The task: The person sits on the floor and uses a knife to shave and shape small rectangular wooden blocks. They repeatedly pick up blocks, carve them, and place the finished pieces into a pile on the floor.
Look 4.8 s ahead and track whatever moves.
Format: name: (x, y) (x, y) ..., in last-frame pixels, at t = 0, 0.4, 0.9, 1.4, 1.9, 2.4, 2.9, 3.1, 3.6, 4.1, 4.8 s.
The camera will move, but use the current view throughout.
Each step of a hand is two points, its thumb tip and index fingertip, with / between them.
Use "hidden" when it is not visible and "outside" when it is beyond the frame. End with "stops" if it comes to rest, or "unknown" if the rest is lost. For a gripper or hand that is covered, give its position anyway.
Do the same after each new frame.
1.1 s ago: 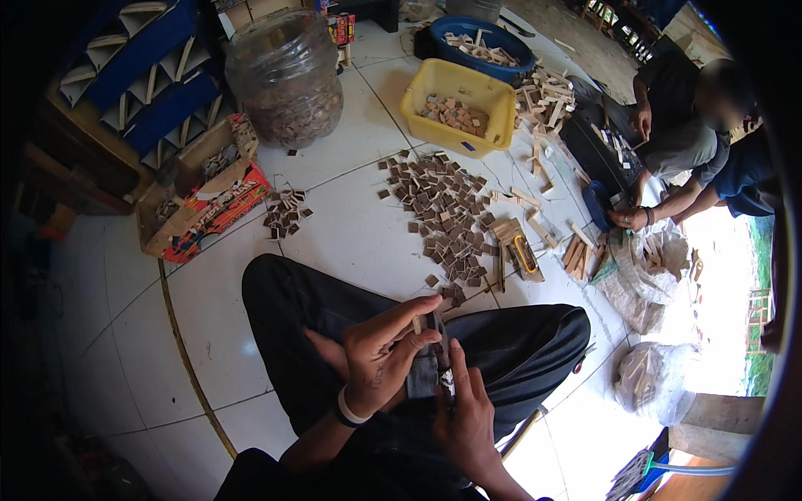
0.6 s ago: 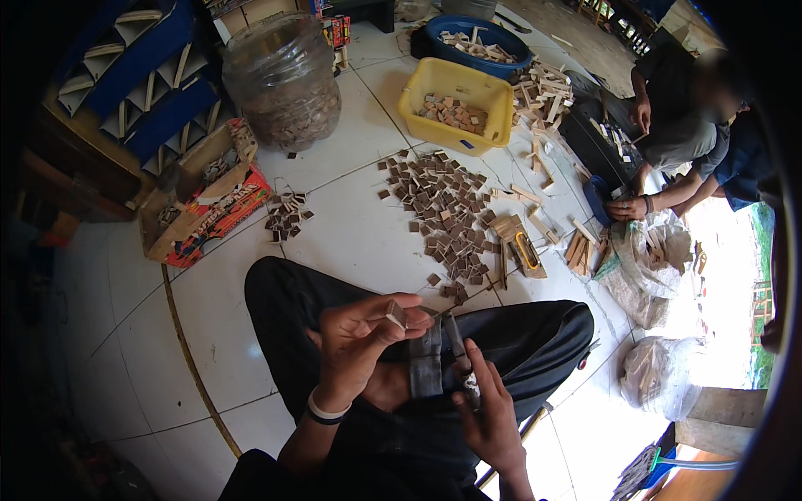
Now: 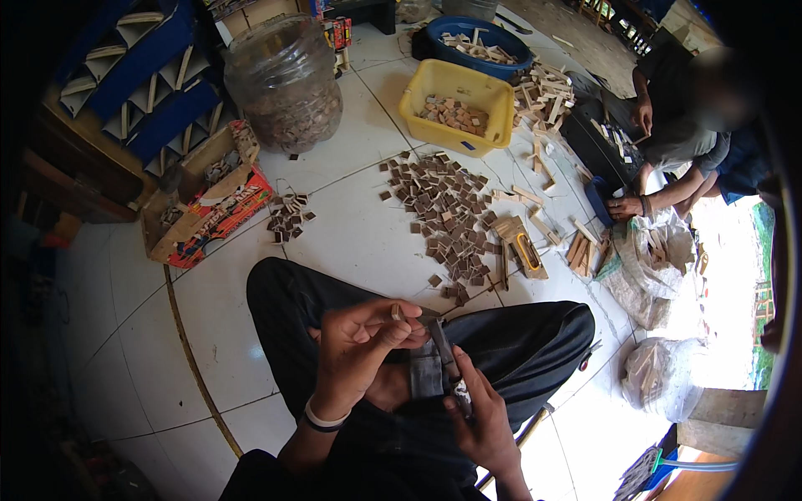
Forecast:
metal cutting tool with wrapped handle: (452, 369) (449, 374) (450, 374) (449, 376) (446, 380) (443, 378) (443, 379) (441, 388) (433, 383) (437, 396) (446, 391)
small square wooden block: (397, 313) (388, 320) (390, 317) (389, 316) (387, 319) (386, 320) (390, 333) (391, 346) (373, 332) (397, 337) (409, 332)
left hand: (406, 322)/(413, 310) (399, 325)/(408, 315) (400, 323)/(410, 314) (401, 322)/(411, 315) (398, 318)/(409, 317) (395, 317)/(406, 318) (374, 323)/(417, 308) (370, 357)/(439, 338) (395, 346)/(418, 327) (410, 360)/(412, 355) (395, 322)/(417, 322)
right hand: (448, 400)/(456, 345) (445, 403)/(453, 347) (445, 405)/(454, 349) (443, 406)/(453, 349) (438, 407)/(449, 352) (435, 407)/(449, 352) (433, 419)/(441, 363) (433, 434)/(422, 381) (427, 413)/(437, 357) (434, 444)/(423, 387) (437, 431)/(436, 376)

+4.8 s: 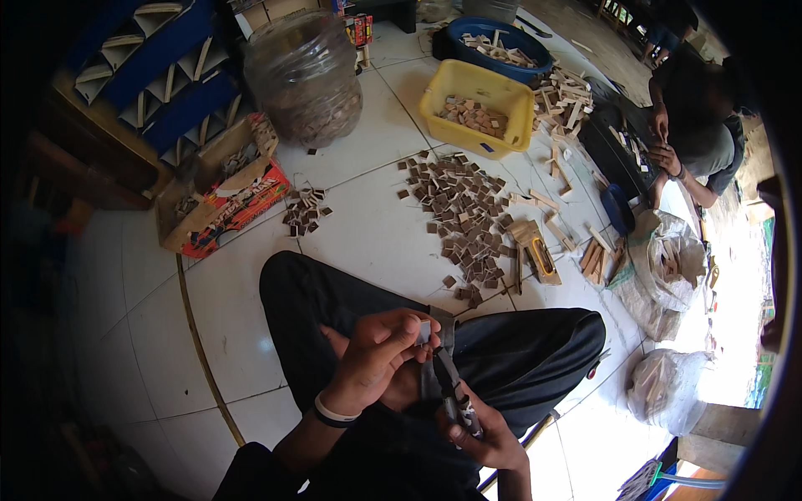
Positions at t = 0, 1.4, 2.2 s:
metal cutting tool with wrapped handle: (455, 392) (457, 383) (455, 365)
left hand: (409, 321)/(431, 322) (434, 351)/(442, 322) (430, 348)/(436, 322)
right hand: (444, 432)/(446, 377) (444, 422)/(455, 366) (457, 394)/(468, 380)

